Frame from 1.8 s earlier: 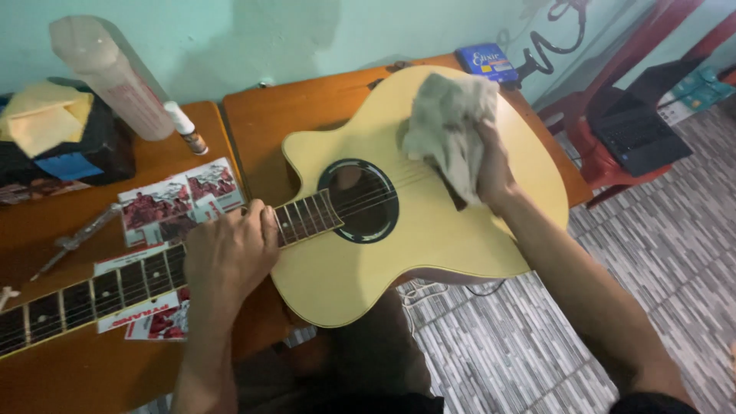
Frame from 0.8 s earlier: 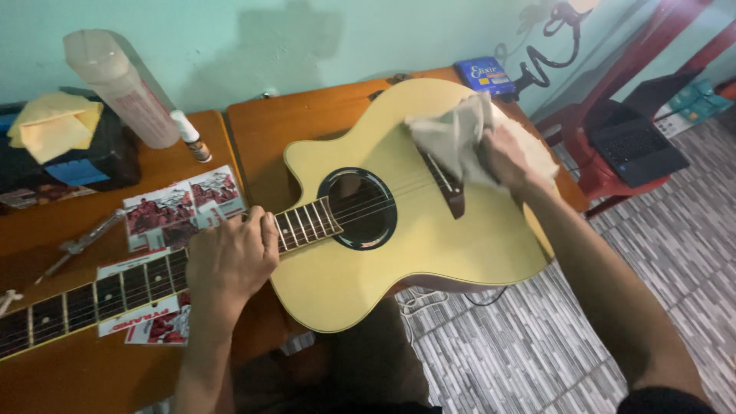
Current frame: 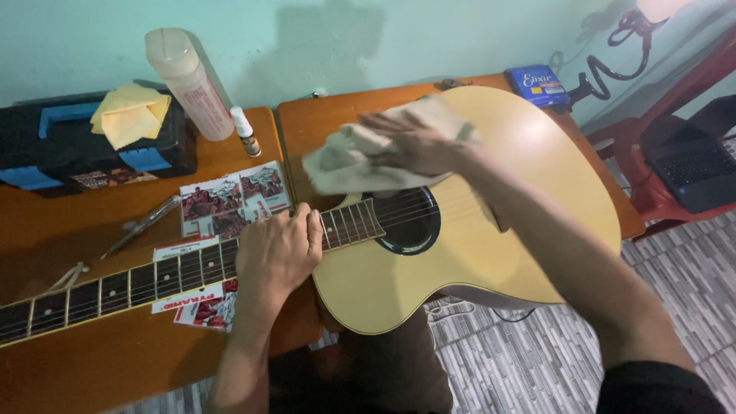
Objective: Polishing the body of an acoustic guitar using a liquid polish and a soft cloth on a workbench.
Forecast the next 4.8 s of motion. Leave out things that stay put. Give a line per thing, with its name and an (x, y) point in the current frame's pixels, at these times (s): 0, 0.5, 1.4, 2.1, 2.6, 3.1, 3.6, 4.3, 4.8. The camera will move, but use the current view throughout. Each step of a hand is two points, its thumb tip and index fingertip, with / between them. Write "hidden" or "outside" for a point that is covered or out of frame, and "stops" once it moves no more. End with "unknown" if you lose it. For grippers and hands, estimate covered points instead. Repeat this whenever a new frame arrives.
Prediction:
off-white polishing cloth: (385, 147) (413, 143) (550, 207) (370, 295) (379, 301) (412, 320) (368, 319) (374, 310) (369, 302)
left hand: (312, 217)/(301, 238) (314, 216)/(303, 236) (314, 213)/(304, 242) (316, 215)/(306, 231) (266, 231)/(253, 249) (258, 236)/(251, 250) (259, 239)/(253, 249) (260, 237)/(256, 246) (265, 234)/(257, 243)
right hand: (363, 168)/(352, 125) (396, 166)/(385, 146) (553, 212)/(551, 178) (342, 335)/(322, 281) (348, 329)/(346, 289) (402, 323)/(383, 282) (343, 328)/(318, 291) (353, 327)/(325, 281) (363, 320)/(321, 281)

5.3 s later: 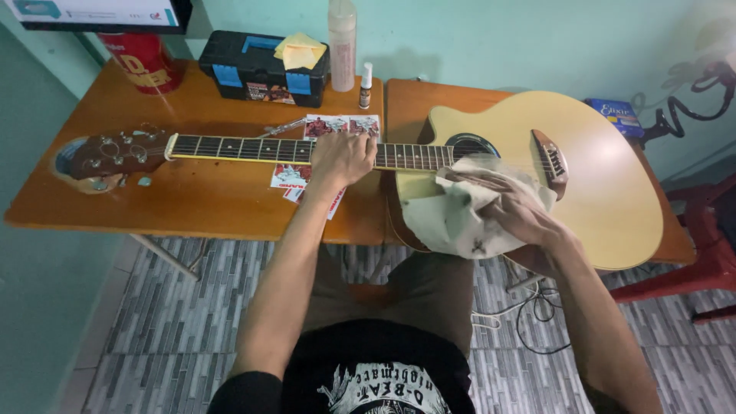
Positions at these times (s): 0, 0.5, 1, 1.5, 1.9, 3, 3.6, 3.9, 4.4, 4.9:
off-white polishing cloth: (474, 209) (422, 201) (468, 211) (412, 203) (467, 210) (459, 223) (459, 215) (429, 212) (503, 228) (419, 211)
right hand: (478, 199)/(454, 176) (410, 203)/(381, 179) (479, 217)/(456, 187) (399, 205)/(376, 185) (474, 215)/(455, 179) (460, 227)/(437, 195) (436, 228)/(409, 192) (406, 209)/(378, 188) (496, 231)/(467, 206) (397, 218)/(372, 194)

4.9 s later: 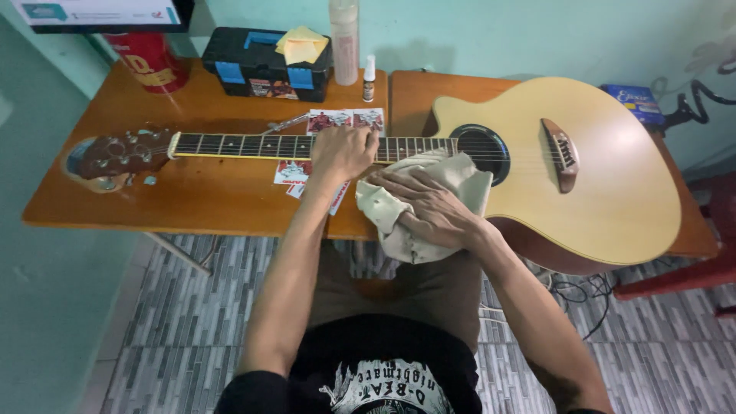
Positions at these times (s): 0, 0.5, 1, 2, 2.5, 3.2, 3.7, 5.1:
off-white polishing cloth: (423, 205) (595, 245) (463, 215) (427, 207) (435, 191) (476, 200) (418, 195) (556, 128)
left hand: (378, 134)/(362, 150) (375, 131)/(362, 151) (376, 135)/(363, 150) (378, 136)/(367, 150) (374, 135)/(367, 146) (380, 131)/(371, 140) (380, 134)/(362, 150) (411, 135)/(397, 153)
right hand: (400, 212)/(375, 188) (599, 245)/(589, 213) (449, 223)/(422, 205) (415, 201)/(382, 194) (421, 198)/(394, 183) (454, 221)/(432, 178) (398, 214)/(368, 188) (535, 120)/(515, 91)

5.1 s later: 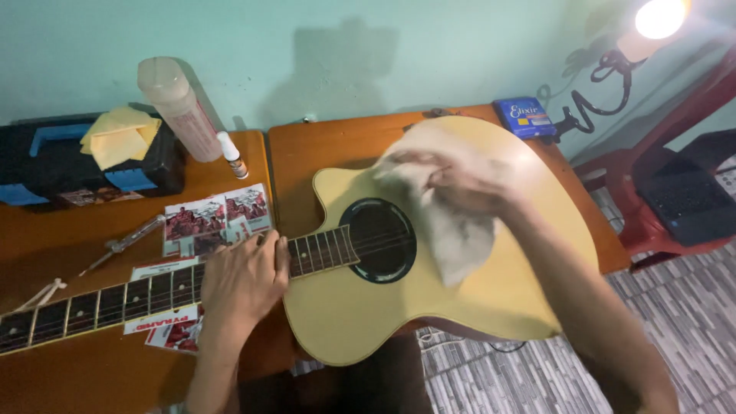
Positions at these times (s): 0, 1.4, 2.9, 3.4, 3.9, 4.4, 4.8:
off-white polishing cloth: (449, 195) (346, 212) (481, 167) (423, 147) (411, 171) (343, 199) (483, 142)
right hand: (425, 189)/(395, 158) (325, 226)/(317, 236) (469, 144)/(466, 164) (455, 127)/(447, 123) (400, 190)/(388, 146) (339, 203)/(319, 180) (480, 147)/(475, 131)

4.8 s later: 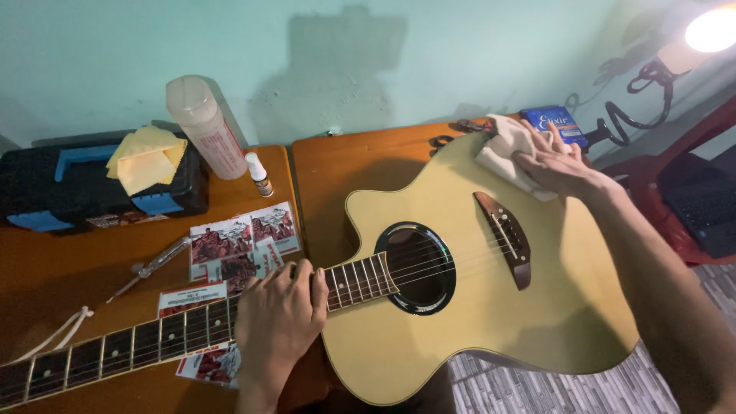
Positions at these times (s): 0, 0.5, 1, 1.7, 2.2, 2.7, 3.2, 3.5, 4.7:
off-white polishing cloth: (520, 156) (374, 246) (453, 173) (445, 193) (413, 189) (407, 189) (472, 142) (485, 142) (374, 210)
left hand: (320, 273)/(310, 289) (320, 269)/(309, 273) (320, 269)/(309, 283) (319, 269)/(311, 288) (318, 272)/(307, 289) (320, 272)/(310, 286) stops
right hand: (518, 163)/(510, 144) (372, 239)/(341, 224) (463, 154)/(488, 187) (435, 217)/(413, 179) (398, 196)/(386, 165) (392, 185)/(400, 186) (455, 153)/(448, 133) (477, 158)/(475, 121) (379, 234)/(356, 196)

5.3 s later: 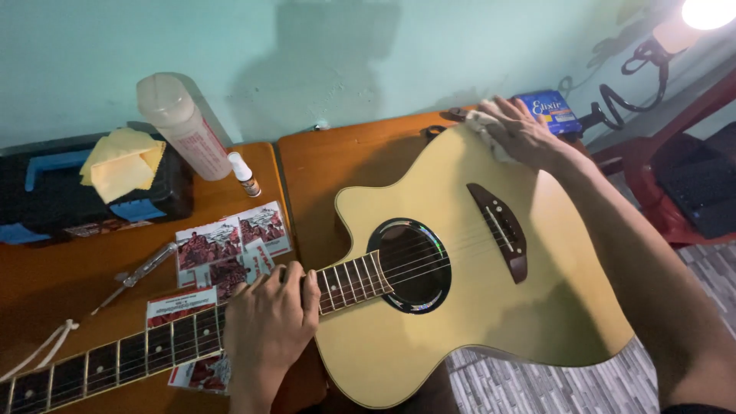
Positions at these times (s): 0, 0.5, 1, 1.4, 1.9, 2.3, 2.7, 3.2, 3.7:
off-white polishing cloth: (497, 132) (342, 214) (465, 135) (390, 196) (515, 134) (340, 207) (437, 164) (542, 187) (485, 136)
right hand: (478, 131)/(465, 116) (344, 243)/(311, 225) (465, 144)/(437, 136) (400, 217)/(371, 185) (503, 133)/(495, 106) (346, 236)/(317, 208) (431, 179)/(407, 163) (547, 208)/(534, 172) (475, 152)/(466, 122)

